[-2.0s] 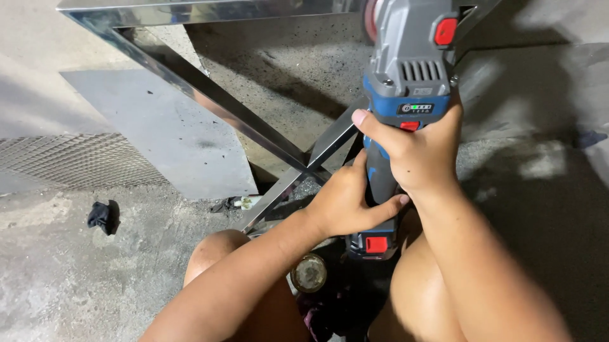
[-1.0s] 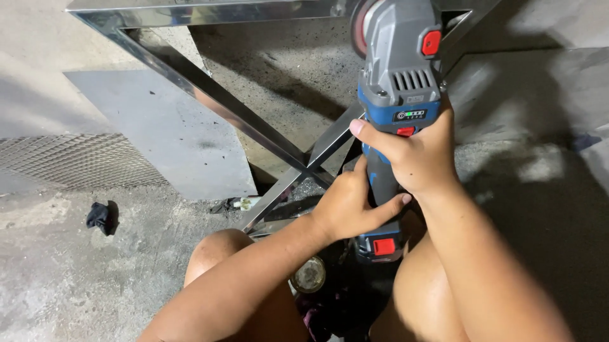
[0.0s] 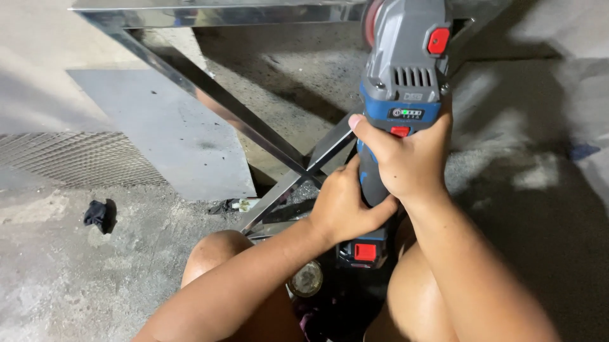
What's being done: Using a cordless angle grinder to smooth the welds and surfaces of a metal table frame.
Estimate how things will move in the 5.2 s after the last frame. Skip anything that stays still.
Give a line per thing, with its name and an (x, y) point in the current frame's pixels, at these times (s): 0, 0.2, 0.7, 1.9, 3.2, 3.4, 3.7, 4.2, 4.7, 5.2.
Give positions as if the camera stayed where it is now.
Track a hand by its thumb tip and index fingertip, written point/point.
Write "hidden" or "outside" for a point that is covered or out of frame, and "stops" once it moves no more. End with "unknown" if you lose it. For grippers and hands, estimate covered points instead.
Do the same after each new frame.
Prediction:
gray and blue cordless angle grinder: (400, 122) (394, 123) (374, 117) (362, 134) (359, 134) (357, 135) (361, 132) (358, 132) (353, 137) (345, 138)
left hand: (390, 199)/(373, 172) (388, 196)/(371, 168) (384, 193)/(367, 164) (389, 198)/(370, 177) (387, 195)/(370, 175) (385, 195)/(366, 174) (387, 197)/(368, 175) (381, 196)/(363, 176) (381, 197)/(367, 176) (377, 195)/(364, 172)
right hand: (363, 119)/(398, 81) (359, 122)/(372, 106) (342, 119)/(370, 70) (328, 140)/(365, 88) (326, 138)/(362, 79) (324, 136)/(361, 78) (327, 132)/(365, 75) (323, 134)/(360, 77) (322, 139)/(353, 81) (316, 141)/(347, 89)

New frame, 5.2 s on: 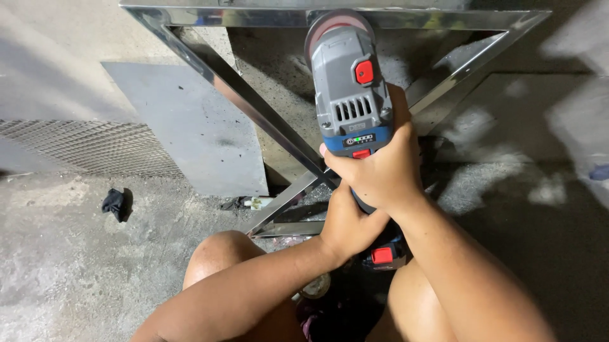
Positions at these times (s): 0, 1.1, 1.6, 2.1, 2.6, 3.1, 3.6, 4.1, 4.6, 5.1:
gray and blue cordless angle grinder: (359, 146) (362, 164) (356, 156) (372, 157) (385, 151) (394, 143) (400, 138) (394, 133) (398, 128) (401, 143)
left hand: (389, 205)/(375, 180) (393, 218)/(389, 185) (389, 206)/(385, 179) (385, 209)/(380, 181) (384, 204)/(380, 177) (388, 201)/(382, 176) (393, 197)/(389, 175) (401, 194)/(398, 170) (399, 195)/(394, 172) (400, 206)/(394, 185)
right hand: (330, 150)/(364, 99) (335, 165)/(371, 106) (329, 155)/(365, 98) (345, 151)/(385, 106) (352, 144)/(399, 102) (358, 136)/(402, 94) (362, 130)/(400, 90) (354, 131)/(395, 80) (356, 123)/(385, 86) (359, 138)/(394, 97)

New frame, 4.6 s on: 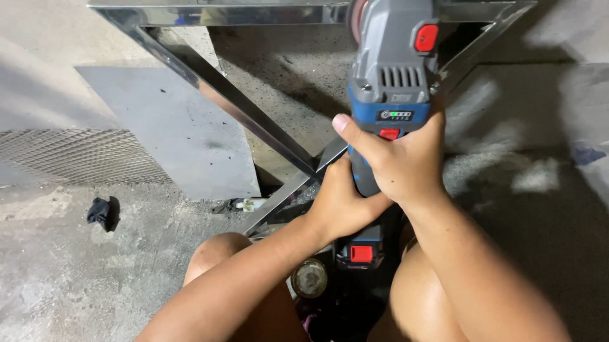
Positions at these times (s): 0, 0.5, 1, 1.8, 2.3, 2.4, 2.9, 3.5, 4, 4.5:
gray and blue cordless angle grinder: (388, 124) (391, 139) (362, 136) (362, 143) (351, 148) (350, 150) (351, 139) (357, 151) (349, 144) (336, 148)
left hand: (392, 191)/(386, 168) (392, 202)/(387, 182) (384, 192)/(377, 166) (384, 197)/(378, 174) (380, 198)/(378, 173) (379, 198)/(378, 172) (376, 187)/(369, 155) (383, 202)/(376, 174) (377, 192)/(370, 163) (372, 190)/(368, 169)
right hand: (346, 121)/(373, 83) (350, 136)/(383, 94) (323, 141)/(357, 83) (324, 147)/(360, 91) (317, 153)/(354, 94) (317, 154)/(353, 98) (314, 140)/(351, 85) (322, 153)/(358, 100) (314, 146)/(350, 89) (307, 154)/(336, 88)

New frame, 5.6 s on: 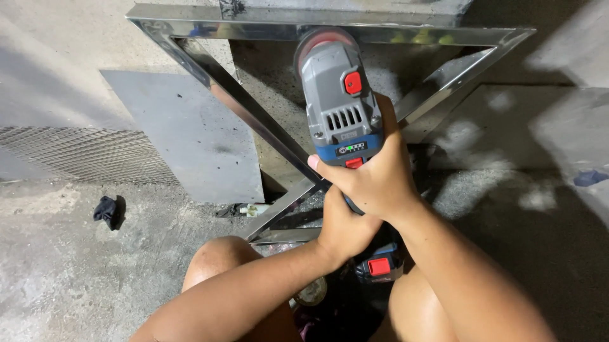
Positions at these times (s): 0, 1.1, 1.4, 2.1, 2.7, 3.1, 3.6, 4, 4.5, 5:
gray and blue cordless angle grinder: (351, 156) (357, 154) (369, 152) (375, 155) (416, 150) (411, 146) (405, 145) (408, 147) (388, 158) (383, 158)
left hand: (384, 205)/(377, 176) (379, 202)/(369, 180) (382, 204)/(371, 182) (383, 208)/(371, 186) (410, 207)/(389, 185) (405, 205)/(385, 184) (404, 207)/(400, 178) (408, 215)/(401, 184) (396, 213)/(395, 184) (396, 210)/(389, 179)
right hand: (318, 161)/(349, 102) (323, 161)/(350, 106) (333, 155)/(360, 107) (343, 156)/(371, 114) (371, 140)/(419, 107) (367, 138)/(410, 103) (366, 142)/(407, 102) (371, 144)/(403, 108) (355, 155)/(395, 110) (350, 155)/(393, 110)

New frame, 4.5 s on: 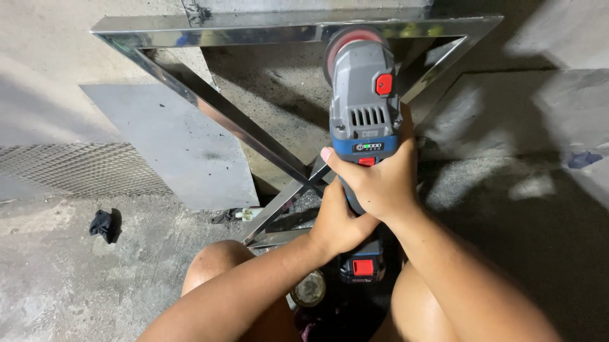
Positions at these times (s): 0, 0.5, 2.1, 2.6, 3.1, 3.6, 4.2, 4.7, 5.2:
gray and blue cordless angle grinder: (365, 154) (361, 154) (355, 149) (349, 156) (345, 151) (343, 152) (338, 146) (354, 142) (361, 145)
left hand: (378, 208)/(376, 179) (379, 205)/(371, 175) (376, 196)/(368, 166) stops
right hand: (332, 153)/(367, 107) (327, 154)/(365, 107) (320, 149)/(355, 99) (318, 155)/(353, 106) (313, 150)/(346, 101) (312, 153)/(346, 102) (306, 149)/(337, 98) (319, 141)/(357, 92) (326, 141)/(366, 95)

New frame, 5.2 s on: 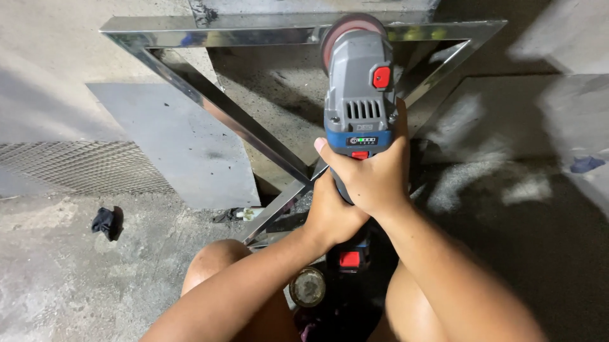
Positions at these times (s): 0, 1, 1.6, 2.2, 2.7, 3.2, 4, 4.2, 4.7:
gray and blue cordless angle grinder: (360, 147) (355, 150) (353, 153) (366, 155) (365, 158) (387, 155) (372, 154) (372, 158) (367, 156)
left hand: (373, 200)/(366, 170) (375, 200)/(368, 173) (377, 201)/(367, 174) (381, 205)/(371, 179) (378, 208)/(368, 184) (386, 207)/(370, 190) (391, 199)/(376, 183) (390, 203)/(375, 186) (384, 200)/(370, 184)
right hand: (325, 144)/(364, 99) (321, 151)/(357, 101) (319, 154)/(351, 107) (330, 155)/(363, 110) (330, 157)/(361, 117) (348, 149)/(376, 120) (332, 149)/(370, 114) stops

